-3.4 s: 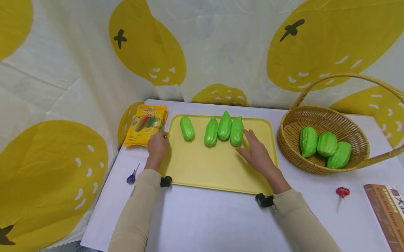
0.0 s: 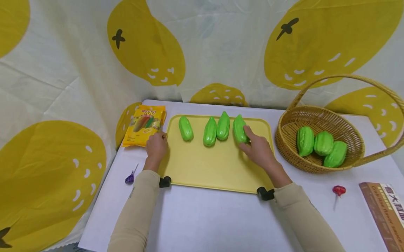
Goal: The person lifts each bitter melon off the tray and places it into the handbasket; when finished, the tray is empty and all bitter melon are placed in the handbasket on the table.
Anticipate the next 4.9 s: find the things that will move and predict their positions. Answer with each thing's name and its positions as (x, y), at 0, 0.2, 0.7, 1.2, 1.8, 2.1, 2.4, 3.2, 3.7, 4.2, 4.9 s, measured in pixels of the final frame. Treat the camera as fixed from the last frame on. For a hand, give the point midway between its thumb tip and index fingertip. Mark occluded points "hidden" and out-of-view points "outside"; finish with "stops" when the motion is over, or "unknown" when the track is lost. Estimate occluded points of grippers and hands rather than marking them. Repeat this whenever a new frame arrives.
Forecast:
green bitter melon: (240, 130) (243, 127) (258, 123) (281, 122) (288, 124) (292, 126) (294, 127) (293, 132) (291, 134) stops
right hand: (248, 134) (252, 132) (267, 131) (289, 131) (297, 132) (301, 133) (302, 134) (301, 135) (299, 136) stops

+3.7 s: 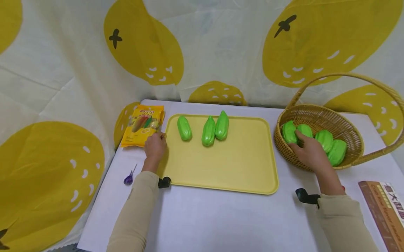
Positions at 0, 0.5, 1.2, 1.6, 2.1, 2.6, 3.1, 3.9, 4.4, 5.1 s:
right hand: (297, 135) (295, 136) (295, 136) (296, 138) (293, 136) (286, 132) (267, 132) (240, 131) (232, 131) (226, 128)

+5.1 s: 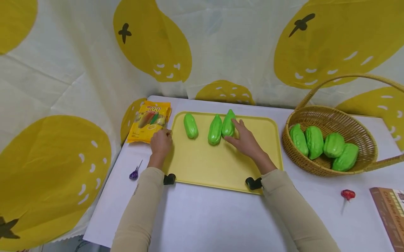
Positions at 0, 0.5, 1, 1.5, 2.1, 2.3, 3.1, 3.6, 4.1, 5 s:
green bitter melon: (229, 124) (229, 123) (228, 123) (229, 123) (230, 127) (231, 127) (235, 123) (241, 122) (253, 122) (278, 123)
right hand: (233, 128) (230, 127) (229, 126) (230, 127) (232, 129) (232, 129) (237, 128) (243, 127) (254, 127) (280, 128)

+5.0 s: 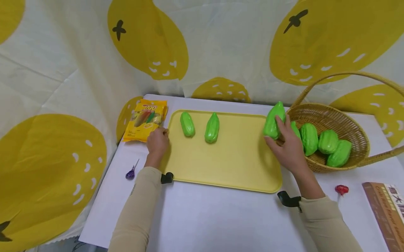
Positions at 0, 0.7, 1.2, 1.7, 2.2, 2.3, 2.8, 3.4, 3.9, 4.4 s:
green bitter melon: (275, 121) (302, 125) (326, 130) (334, 133) (337, 136) (338, 136) (334, 140) stops
right hand: (276, 126) (306, 129) (328, 133) (338, 136) unknown

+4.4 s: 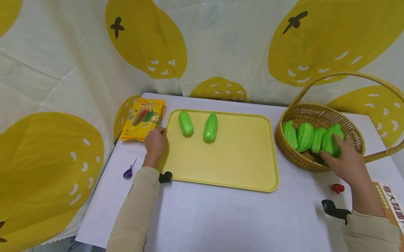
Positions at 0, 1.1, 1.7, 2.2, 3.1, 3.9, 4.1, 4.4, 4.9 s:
right hand: (335, 141) (330, 132) (287, 129) (264, 131) (232, 129) (217, 128) (216, 129) (212, 130) (208, 130)

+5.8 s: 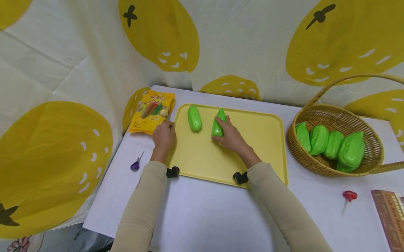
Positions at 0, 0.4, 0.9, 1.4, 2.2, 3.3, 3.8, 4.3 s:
green bitter melon: (218, 123) (221, 125) (224, 127) (226, 129) (236, 127) (270, 123) (285, 125) (301, 124)

